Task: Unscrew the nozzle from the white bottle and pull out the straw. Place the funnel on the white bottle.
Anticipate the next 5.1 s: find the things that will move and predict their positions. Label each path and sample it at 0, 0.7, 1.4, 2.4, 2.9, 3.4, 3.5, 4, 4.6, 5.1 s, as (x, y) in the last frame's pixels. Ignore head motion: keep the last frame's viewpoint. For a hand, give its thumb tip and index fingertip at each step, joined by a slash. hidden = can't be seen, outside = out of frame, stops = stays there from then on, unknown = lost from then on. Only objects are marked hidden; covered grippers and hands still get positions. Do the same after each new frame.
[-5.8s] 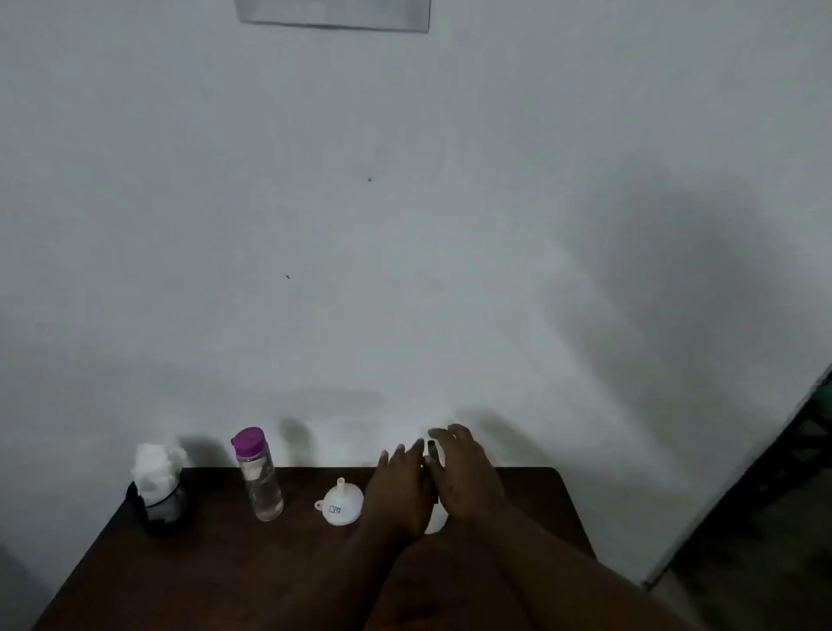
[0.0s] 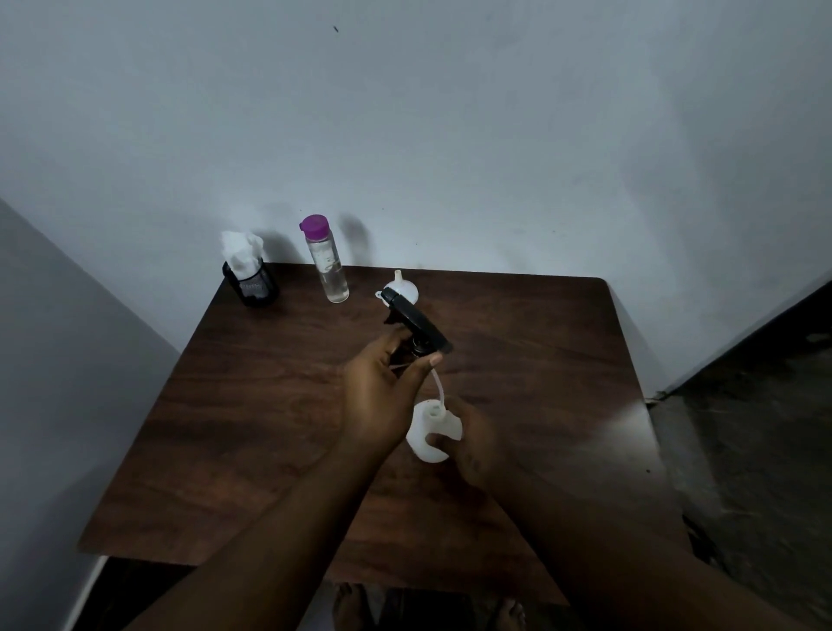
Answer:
black spray nozzle with straw: (419, 333) (413, 290) (468, 271) (483, 399) (482, 392) (484, 398) stops
white funnel: (402, 289) (402, 289) (402, 289) (402, 289) (402, 289) (402, 289) (395, 289) (398, 299) (405, 350) (428, 367)
left hand: (434, 355)/(425, 331) (433, 306)/(421, 283) (491, 278)/(484, 290) (505, 434)/(502, 428) (512, 416)/(508, 390) (396, 323)/(395, 315) (392, 324)/(390, 319) (366, 329)/(366, 325) (383, 338)/(380, 324) (401, 356)/(405, 351)
right hand: (431, 413)/(446, 379) (441, 378)/(439, 368) (520, 367)/(510, 371) (539, 466)/(542, 470) (531, 409)/(534, 417) (414, 301)/(420, 294) (403, 293)/(408, 282) (403, 279)/(397, 277) (426, 332)/(419, 333) (455, 349)/(445, 360)

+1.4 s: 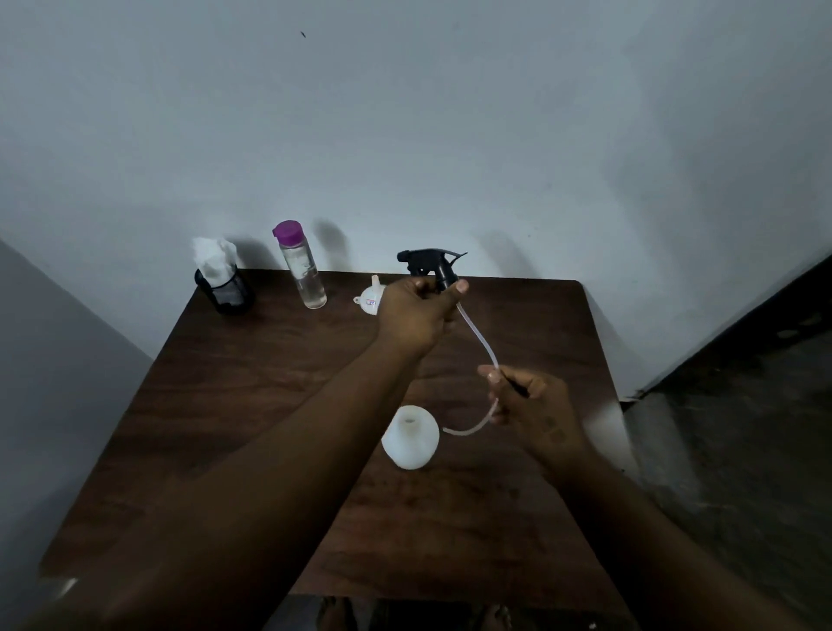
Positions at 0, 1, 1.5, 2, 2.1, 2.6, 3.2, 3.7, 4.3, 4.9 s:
black spray nozzle with straw: (442, 276) (462, 404) (460, 396) (462, 403) stops
white funnel: (372, 298) (372, 298) (372, 298) (372, 298) (372, 295) (375, 304) (380, 356) (401, 375) (406, 393) (407, 407)
left hand: (461, 284)/(455, 296) (482, 438)/(478, 433) (486, 421)/(482, 394) (371, 330)/(370, 322) (367, 331)/(366, 325) (342, 336)/(342, 332) (356, 346)/(354, 332) (372, 365)/(376, 358) (380, 387)/(383, 383) (375, 374)/(373, 384)
right hand: (491, 372)/(481, 377) (516, 470)/(520, 474) (506, 413)/(510, 421) (390, 307)/(396, 300) (379, 299)/(384, 287) (380, 284)/(374, 283) (400, 339)/(394, 339) (425, 356)/(417, 367) (426, 375)/(421, 390) (428, 371)/(421, 393)

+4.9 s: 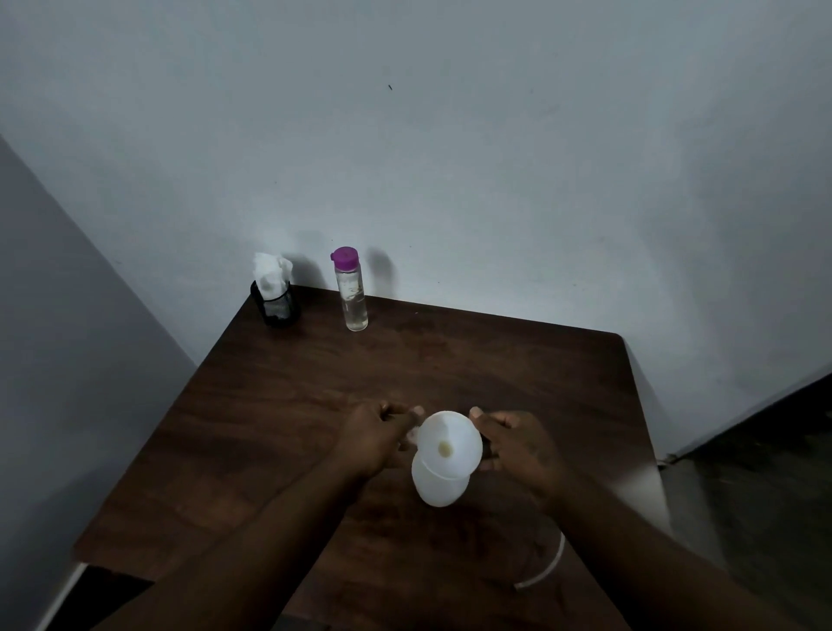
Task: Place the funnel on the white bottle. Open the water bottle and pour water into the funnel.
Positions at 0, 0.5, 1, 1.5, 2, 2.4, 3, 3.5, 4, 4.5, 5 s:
clear water bottle: (352, 298) (352, 298) (352, 298) (355, 305) (404, 318) (496, 391) (542, 456) (544, 465) stops
purple bottle cap: (345, 258) (345, 258) (345, 258) (349, 257) (399, 269) (508, 328) (578, 411) (584, 418) (580, 421) stops
left hand: (419, 407)/(416, 416) (383, 357)/(381, 369) (381, 342)/(376, 348) (361, 267)/(340, 237) (409, 285)/(406, 257) (527, 353)/(527, 309) (600, 444)/(583, 403) (610, 449)/(588, 397) (617, 463)/(580, 400) (615, 476)/(588, 378) (592, 459)/(603, 386)
right hand: (472, 411)/(462, 431) (448, 408)/(447, 412) (454, 410)/(452, 411) (480, 383)/(480, 382) (470, 354)/(472, 354) (488, 365)/(502, 333) (548, 451)/(564, 399) (555, 453)/(570, 408) (550, 461)/(560, 418) stops

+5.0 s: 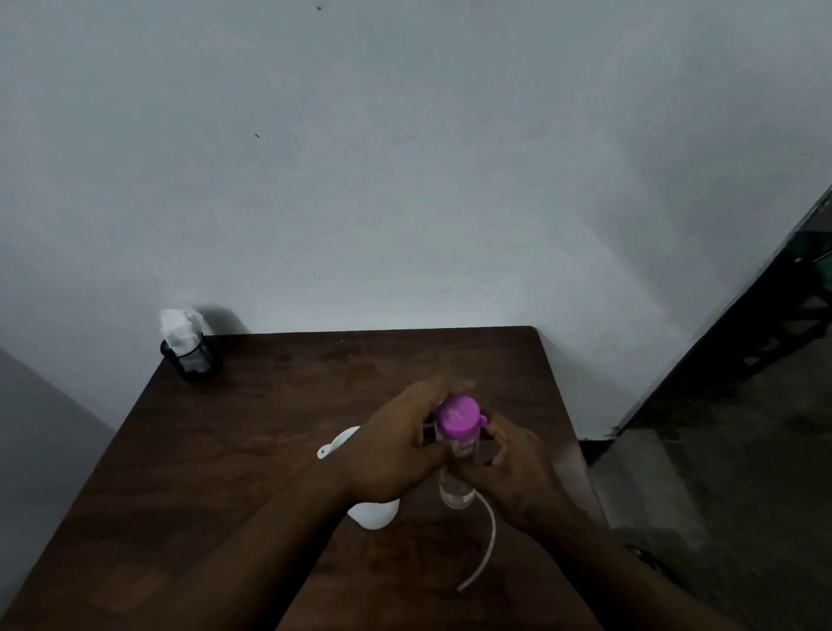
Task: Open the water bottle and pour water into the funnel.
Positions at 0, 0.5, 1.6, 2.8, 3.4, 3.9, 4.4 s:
clear water bottle: (458, 468) (459, 471) (460, 475) (461, 463) (438, 468) (420, 473) (409, 464)
purple bottle cap: (459, 418) (458, 418) (462, 429) (433, 403) (278, 470) (291, 518) (290, 523)
left hand: (467, 447)/(469, 378) (471, 447)/(470, 394) (463, 446)/(488, 389) (452, 420)/(436, 401) (301, 492)/(278, 454) (311, 540)/(293, 505) (303, 443)/(309, 457)
right hand: (444, 458)/(455, 416) (444, 461)/(454, 420) (442, 465)/(454, 422) (444, 475)/(455, 427) (423, 483)/(437, 440) (405, 486)/(420, 448) (392, 480)/(404, 433)

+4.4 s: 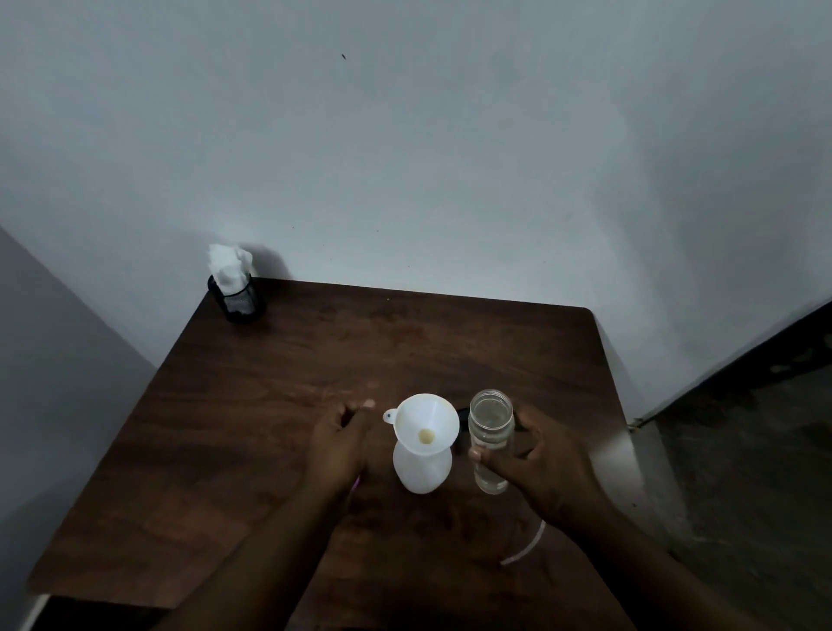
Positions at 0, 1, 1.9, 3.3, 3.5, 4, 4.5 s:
clear water bottle: (491, 442) (489, 423) (486, 424) (486, 418) stops
left hand: (371, 403)/(375, 418) (393, 409)/(392, 416) stops
right hand: (474, 456)/(486, 409) (479, 445)/(476, 392) stops

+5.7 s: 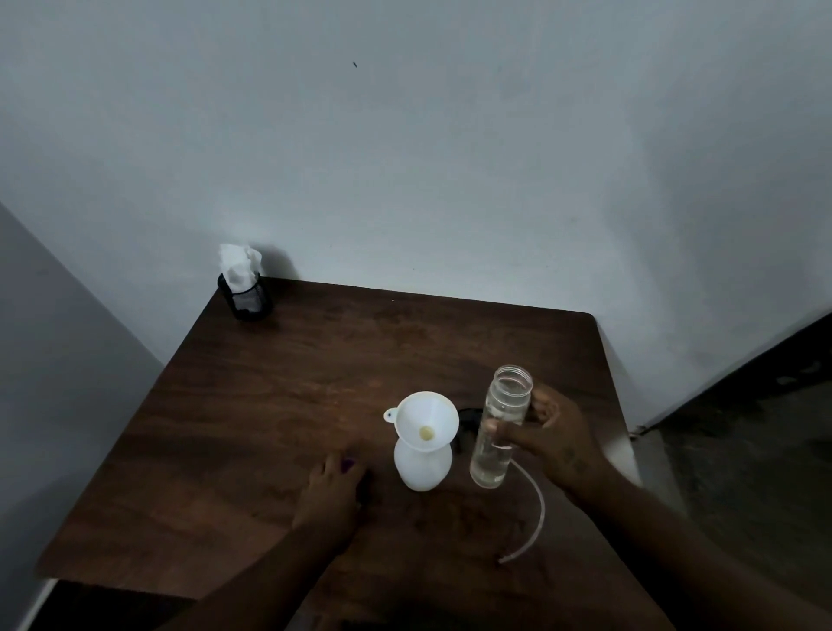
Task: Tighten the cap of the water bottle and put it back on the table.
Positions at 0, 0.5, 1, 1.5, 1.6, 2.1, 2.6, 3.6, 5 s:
clear water bottle: (501, 428) (510, 445) (519, 447) (540, 441) (541, 440) (543, 436) (539, 431) stops
purple bottle cap: hidden (448, 468) (528, 384) (545, 382) (541, 378) (542, 374) stops
left hand: (365, 499)/(369, 468) (465, 488)/(465, 437) (549, 408)/(525, 371) (557, 394)/(568, 355) (564, 393)/(566, 353) (574, 397)/(550, 347) (559, 396)/(561, 355) (570, 396)/(546, 361) (562, 390)/(563, 353)
right hand: (490, 433)/(500, 401) (494, 450)/(505, 415) (501, 434)/(513, 386) (518, 427)/(528, 387) (513, 423)/(525, 390) (516, 420)/(525, 390) (512, 421)/(525, 396) (501, 414)/(525, 396) (510, 413)/(523, 387)

